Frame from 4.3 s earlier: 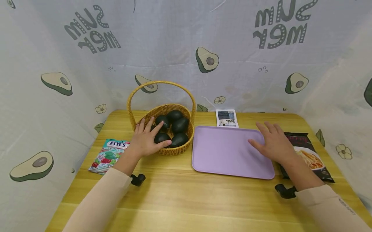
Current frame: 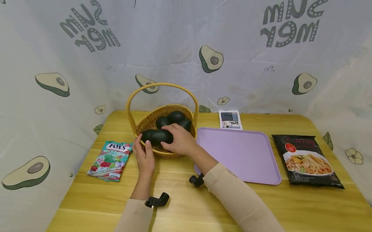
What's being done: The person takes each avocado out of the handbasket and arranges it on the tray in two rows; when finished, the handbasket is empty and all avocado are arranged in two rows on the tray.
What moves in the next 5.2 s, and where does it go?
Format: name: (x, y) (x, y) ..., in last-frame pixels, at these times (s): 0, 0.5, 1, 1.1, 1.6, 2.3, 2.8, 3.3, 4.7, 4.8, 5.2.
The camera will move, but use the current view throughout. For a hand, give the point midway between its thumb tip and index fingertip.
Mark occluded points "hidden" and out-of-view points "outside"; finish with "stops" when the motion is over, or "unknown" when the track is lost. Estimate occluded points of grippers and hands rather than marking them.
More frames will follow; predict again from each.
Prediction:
dark green avocado: (163, 137) (172, 128) (200, 127) (205, 125) (209, 130) (207, 137) (204, 136) (204, 135) stops
right hand: (168, 136) (178, 128) (208, 126) (214, 125) (219, 128) (215, 132) (213, 134) (212, 135) (209, 131) (205, 133) (188, 138)

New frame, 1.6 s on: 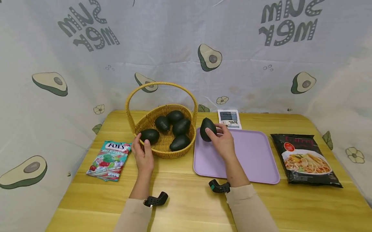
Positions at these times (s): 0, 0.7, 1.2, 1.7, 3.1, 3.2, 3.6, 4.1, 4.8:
dark green avocado: (208, 130) (206, 136) (203, 136) (203, 134) stops
dark green avocado: (180, 142) (180, 142) (180, 142) (180, 142) (180, 142) (180, 142) (180, 142) (178, 142) (169, 142)
right hand: (218, 127) (214, 131) (212, 133) (211, 134) (208, 130) (204, 132) (187, 137) (181, 142) (173, 144)

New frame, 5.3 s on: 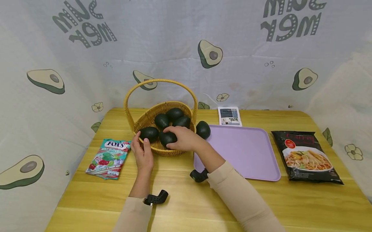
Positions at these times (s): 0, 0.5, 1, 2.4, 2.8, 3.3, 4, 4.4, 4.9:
dark green avocado: (169, 139) (179, 132) (204, 132) (234, 132) stops
right hand: (171, 140) (184, 134) (210, 134) (241, 131) (242, 132) (240, 132) (244, 128) (233, 126) (196, 137)

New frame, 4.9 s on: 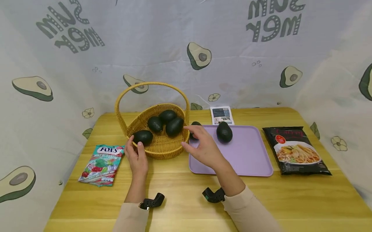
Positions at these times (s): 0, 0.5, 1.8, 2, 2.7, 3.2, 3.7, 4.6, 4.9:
dark green avocado: (143, 138) (143, 138) (142, 137) (143, 136) (152, 126) (166, 127) (186, 126) (232, 122) (249, 123)
right hand: (189, 137) (157, 137) (148, 136) (148, 135) (158, 127) (174, 128) (193, 127) (239, 121) (256, 123)

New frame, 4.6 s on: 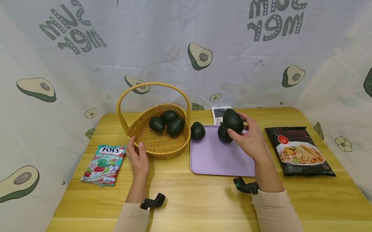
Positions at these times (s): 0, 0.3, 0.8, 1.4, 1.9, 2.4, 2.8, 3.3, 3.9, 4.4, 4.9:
dark green avocado: (233, 122) (250, 124) (257, 131) stops
right hand: (240, 122) (258, 123) (266, 131) (264, 132) (264, 132) (267, 130) (270, 124) (248, 123) (218, 130) (194, 133) (171, 129)

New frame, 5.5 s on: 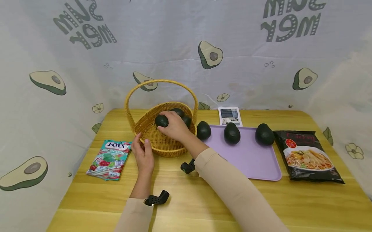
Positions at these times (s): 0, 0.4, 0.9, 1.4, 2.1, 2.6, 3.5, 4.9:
dark green avocado: (162, 121) (160, 122) (159, 123) (158, 124) (157, 121) (161, 118) (187, 132) (203, 157)
right hand: (165, 121) (163, 121) (164, 123) (163, 124) (162, 120) (166, 118) (191, 132) (208, 157)

